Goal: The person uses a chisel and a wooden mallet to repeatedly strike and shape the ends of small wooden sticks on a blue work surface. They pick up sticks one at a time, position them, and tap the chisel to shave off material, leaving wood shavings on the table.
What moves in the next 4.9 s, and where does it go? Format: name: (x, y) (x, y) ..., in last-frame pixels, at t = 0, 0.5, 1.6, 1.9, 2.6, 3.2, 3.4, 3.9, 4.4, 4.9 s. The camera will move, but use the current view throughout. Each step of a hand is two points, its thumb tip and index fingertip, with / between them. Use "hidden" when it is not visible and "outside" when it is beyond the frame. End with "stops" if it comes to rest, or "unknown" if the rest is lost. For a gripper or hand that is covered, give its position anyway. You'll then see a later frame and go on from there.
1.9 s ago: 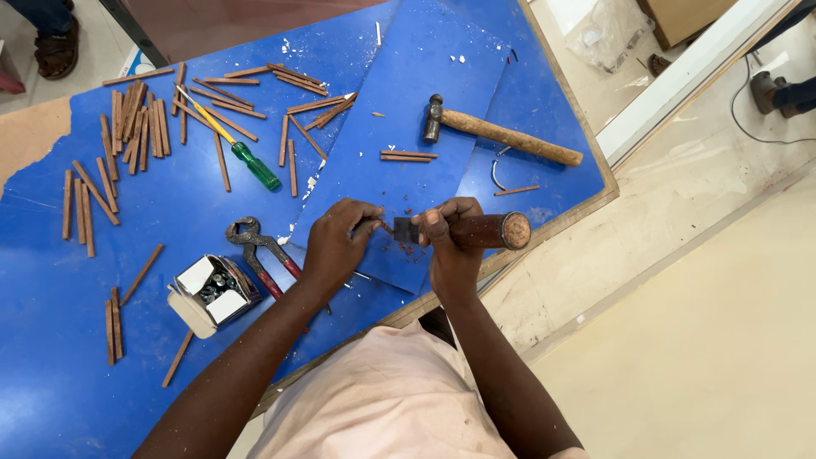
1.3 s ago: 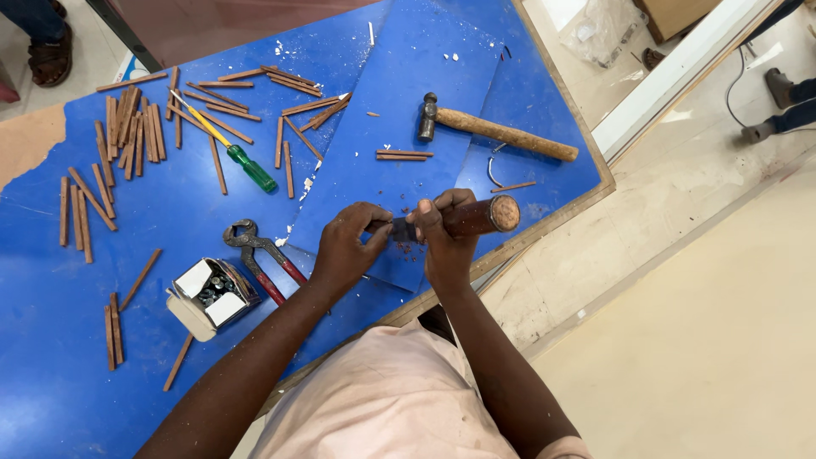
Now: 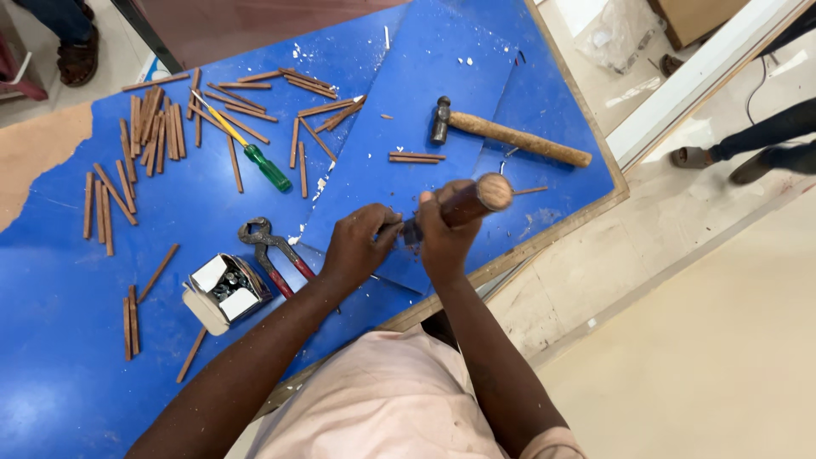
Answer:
chisel with brown wooden handle: (456, 210) (467, 215) (463, 219) (454, 216) (466, 218) (474, 216) (480, 217) (468, 216) (458, 218) (479, 217)
right hand: (423, 196)/(446, 192) (432, 200)/(456, 202) (429, 207)/(451, 211) (420, 206)/(443, 207) (436, 206)/(456, 209) (439, 199)/(463, 205) (443, 201)/(467, 203) (432, 202)/(454, 207) (424, 208)/(447, 211) (440, 199)/(464, 207)

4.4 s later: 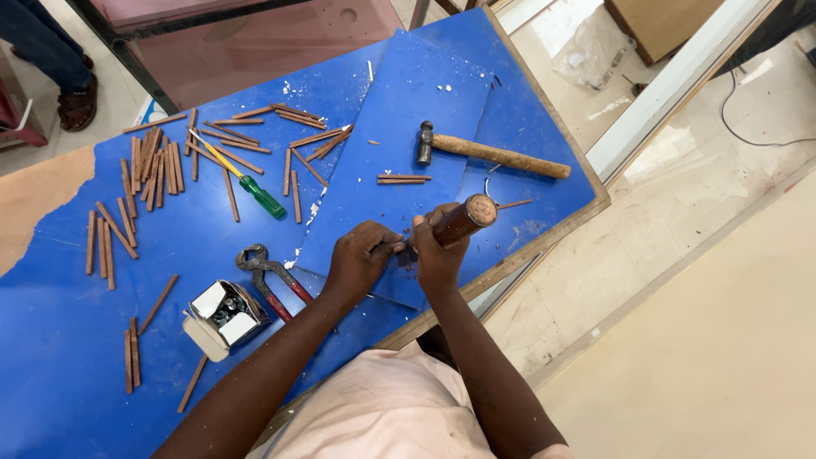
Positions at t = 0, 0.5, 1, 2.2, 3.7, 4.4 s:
chisel with brown wooden handle: (447, 229) (465, 226) (465, 223) (466, 226) (448, 234) (456, 230)
right hand: (416, 222)/(436, 223) (428, 213)/(450, 218) (429, 209)/(450, 214) (436, 214)/(455, 215) (420, 224)/(438, 225) (430, 221)/(447, 224)

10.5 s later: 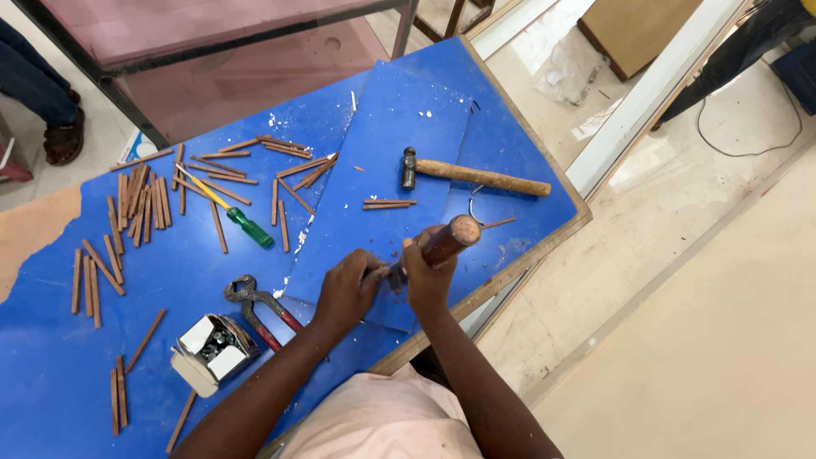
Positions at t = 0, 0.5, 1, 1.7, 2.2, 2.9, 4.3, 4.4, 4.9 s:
chisel with brown wooden handle: (435, 250) (458, 280) (456, 287) (449, 271) (387, 274) (386, 292) (400, 290) (401, 291) (400, 304)
small brown wooden stick: (376, 272) (362, 264) (377, 225) (367, 226) stops
small brown wooden stick: (147, 340) (147, 340) (147, 340) (147, 340) (116, 368) (142, 356) stops
small brown wooden stick: (122, 391) (122, 391) (122, 391) (122, 391) (140, 414) (160, 441) (314, 269) (322, 272) (300, 251)
small brown wooden stick: (115, 402) (115, 402) (115, 402) (115, 402) hidden hidden hidden (315, 252) (284, 246)
left hand: (386, 270)/(376, 265) (339, 258)/(340, 253) (356, 225)/(355, 222) (327, 338)/(327, 327) (192, 406)/(105, 389) (181, 437)/(166, 437) (322, 271)/(313, 257) (318, 260)/(310, 246) (298, 249)/(299, 241)
right hand: (406, 244)/(423, 244) (435, 262)/(448, 268) (430, 268)/(444, 274) (415, 263)/(432, 260) (351, 274)/(368, 268) (349, 291)/(365, 284) (366, 292)/(378, 284) (367, 292)/(381, 286) (366, 295)/(382, 292)

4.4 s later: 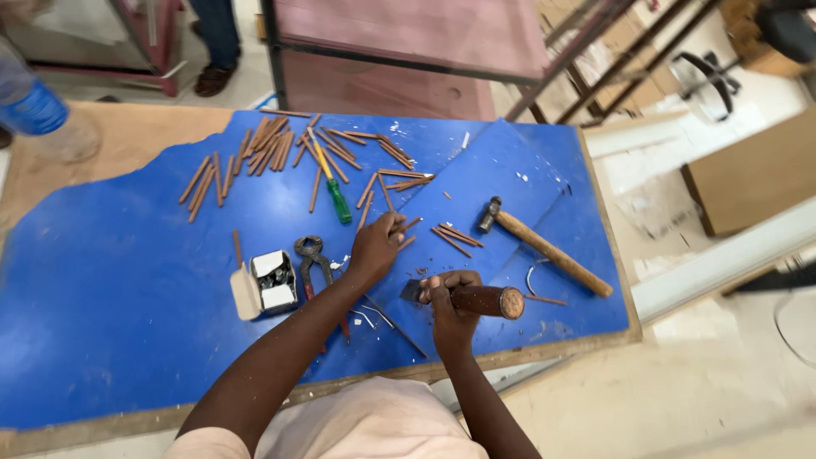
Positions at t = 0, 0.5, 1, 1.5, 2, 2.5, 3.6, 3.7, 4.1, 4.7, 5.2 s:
chisel with brown wooden handle: (463, 298) (458, 307) (461, 320) (482, 334) (484, 315) (481, 305) (506, 307) (512, 303) (513, 295) (501, 277) (518, 279)
small brown wooden stick: (403, 245) (405, 217) stops
small brown wooden stick: (408, 226) (396, 205) (392, 261) (409, 250) (417, 257) (444, 270) (438, 261) (437, 265) (446, 260) stops
small brown wooden stick: (257, 283) (257, 283) (336, 249) (403, 220) (400, 227) stops
left hand: (400, 235)/(400, 220) (397, 215)/(400, 209) (386, 270)/(385, 266) (395, 255)/(404, 240) (404, 258)/(420, 253) (432, 271)/(448, 268) (426, 257)/(443, 258) (430, 262)/(446, 261) (451, 268)/(452, 260) (447, 266)/(438, 263) (443, 265)/(435, 262)
right hand: (434, 281)/(448, 283) (434, 282)/(448, 289) (442, 298)/(453, 302) (460, 308)/(473, 310) (478, 302)/(500, 306) (468, 287)/(490, 291) (506, 279)/(515, 294) (509, 274)/(516, 291) (508, 266)/(512, 283) (485, 250)/(495, 261) (502, 252)/(512, 267)

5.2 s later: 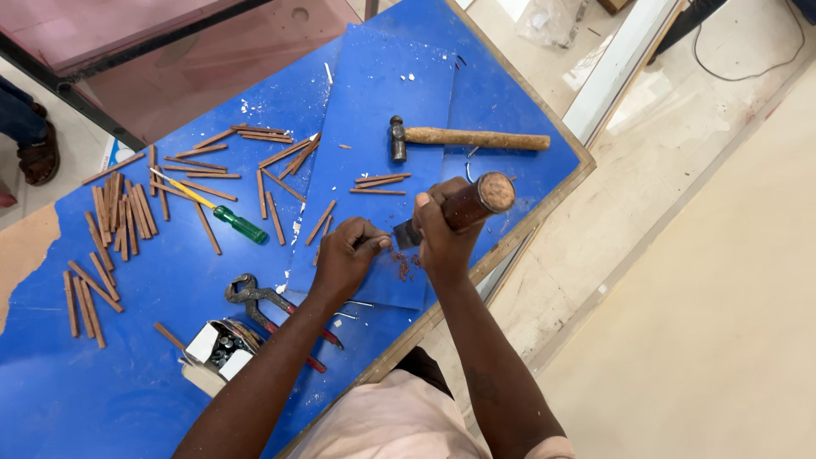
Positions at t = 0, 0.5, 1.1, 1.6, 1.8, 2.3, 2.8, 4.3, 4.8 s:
chisel with brown wooden handle: (455, 212) (449, 208) (444, 208) (433, 209) (440, 209) (434, 206) (434, 210) (440, 212) (443, 209)
right hand: (423, 197)/(442, 205) (411, 200)/(427, 204) (413, 202)/(428, 207) (402, 201)/(417, 210) (406, 201)/(420, 208) (403, 204)/(417, 209) (402, 206)/(415, 212) (405, 205)/(417, 217) (409, 206)/(423, 216)

